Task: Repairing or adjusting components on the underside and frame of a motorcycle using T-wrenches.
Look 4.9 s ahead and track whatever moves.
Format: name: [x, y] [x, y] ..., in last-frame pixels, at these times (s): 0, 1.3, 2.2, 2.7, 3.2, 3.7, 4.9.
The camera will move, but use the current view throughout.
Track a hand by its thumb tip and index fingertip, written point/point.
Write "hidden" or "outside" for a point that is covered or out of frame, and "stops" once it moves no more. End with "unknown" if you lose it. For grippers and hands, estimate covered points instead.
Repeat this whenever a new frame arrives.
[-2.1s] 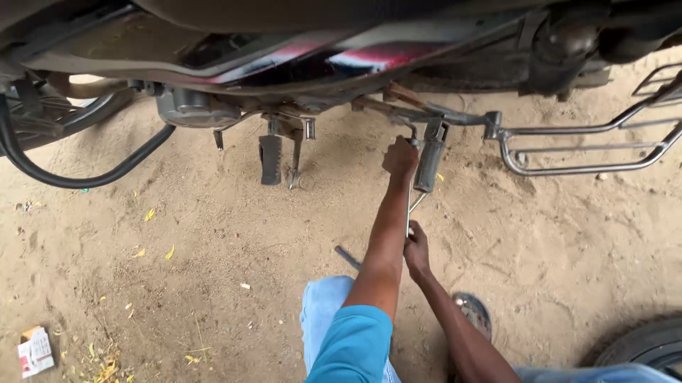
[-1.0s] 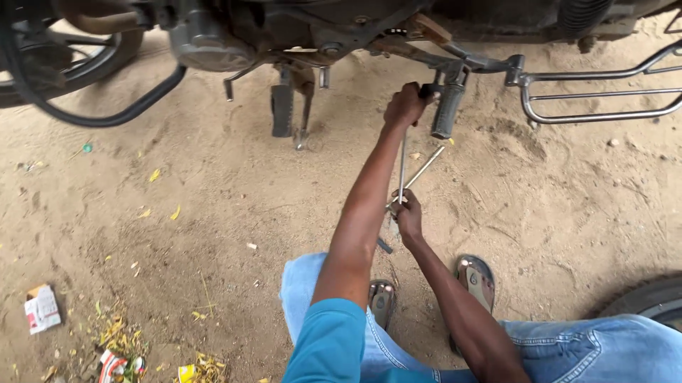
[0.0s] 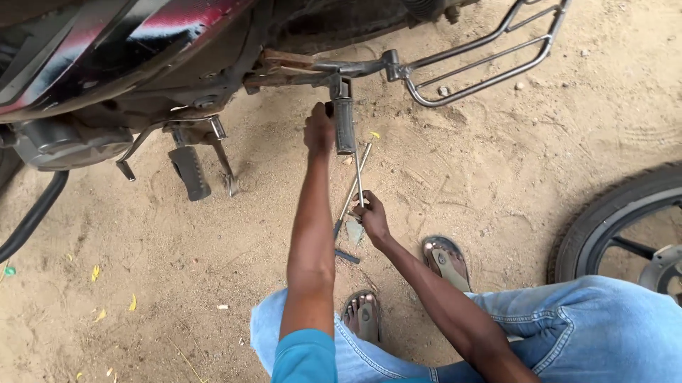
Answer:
all-silver T-wrench: [358, 181] [497, 250] [481, 241] [484, 225] [372, 269] [158, 361] outside
T-wrench with dark blue handle: [348, 199] [348, 199] [366, 229] [365, 231] [270, 255] [220, 240] [186, 381]
left hand: [328, 107]/[327, 114] [303, 262]/[308, 245] [347, 306]/[351, 298] [350, 299]/[354, 285] [232, 331]/[228, 319] [106, 357]/[93, 329] outside
right hand: [356, 208]/[355, 200] [541, 262]/[527, 250] [520, 250]/[495, 236] [521, 234]/[501, 221] [399, 280]/[397, 284] [121, 366]/[146, 364] outside

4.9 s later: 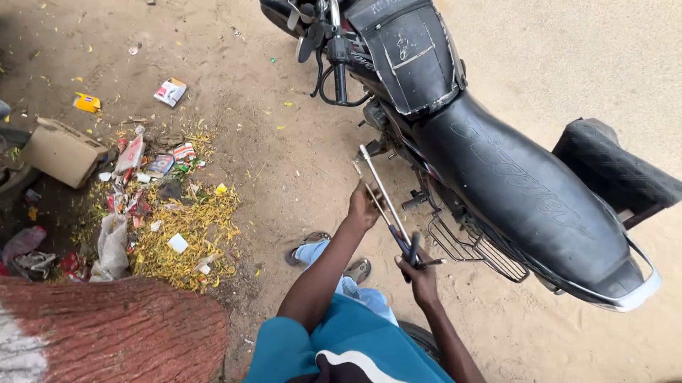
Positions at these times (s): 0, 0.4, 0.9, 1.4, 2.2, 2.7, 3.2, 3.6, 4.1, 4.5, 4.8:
all-silver T-wrench: [386, 199] [389, 202] [363, 215] [297, 192] [224, 140] [238, 121] [352, 121] [489, 150] [477, 162] [413, 171] [369, 156]
T-wrench with dark blue handle: [383, 213] [395, 215] [361, 216] [289, 184] [213, 134] [220, 113] [346, 121] [487, 156] [473, 166] [412, 175] [366, 157]
left hand: [362, 180]/[373, 188] [373, 174]/[375, 174] [339, 178]/[349, 179] [270, 149]/[283, 155] [184, 106]/[200, 113] [180, 79]/[202, 84] [296, 109]/[304, 101] [323, 151]/[318, 145] [329, 170]/[323, 163] [354, 142]/[363, 142] [321, 122]/[336, 124]
right hand: [397, 261]/[401, 241] [413, 256]/[419, 237] [377, 265]/[382, 233] [349, 238]/[347, 213] [263, 185]/[256, 170] [288, 158]/[290, 155] [372, 158]/[370, 165] [487, 147]/[481, 151] [483, 173]/[478, 177] [436, 198]/[437, 203] [405, 194]/[409, 202]

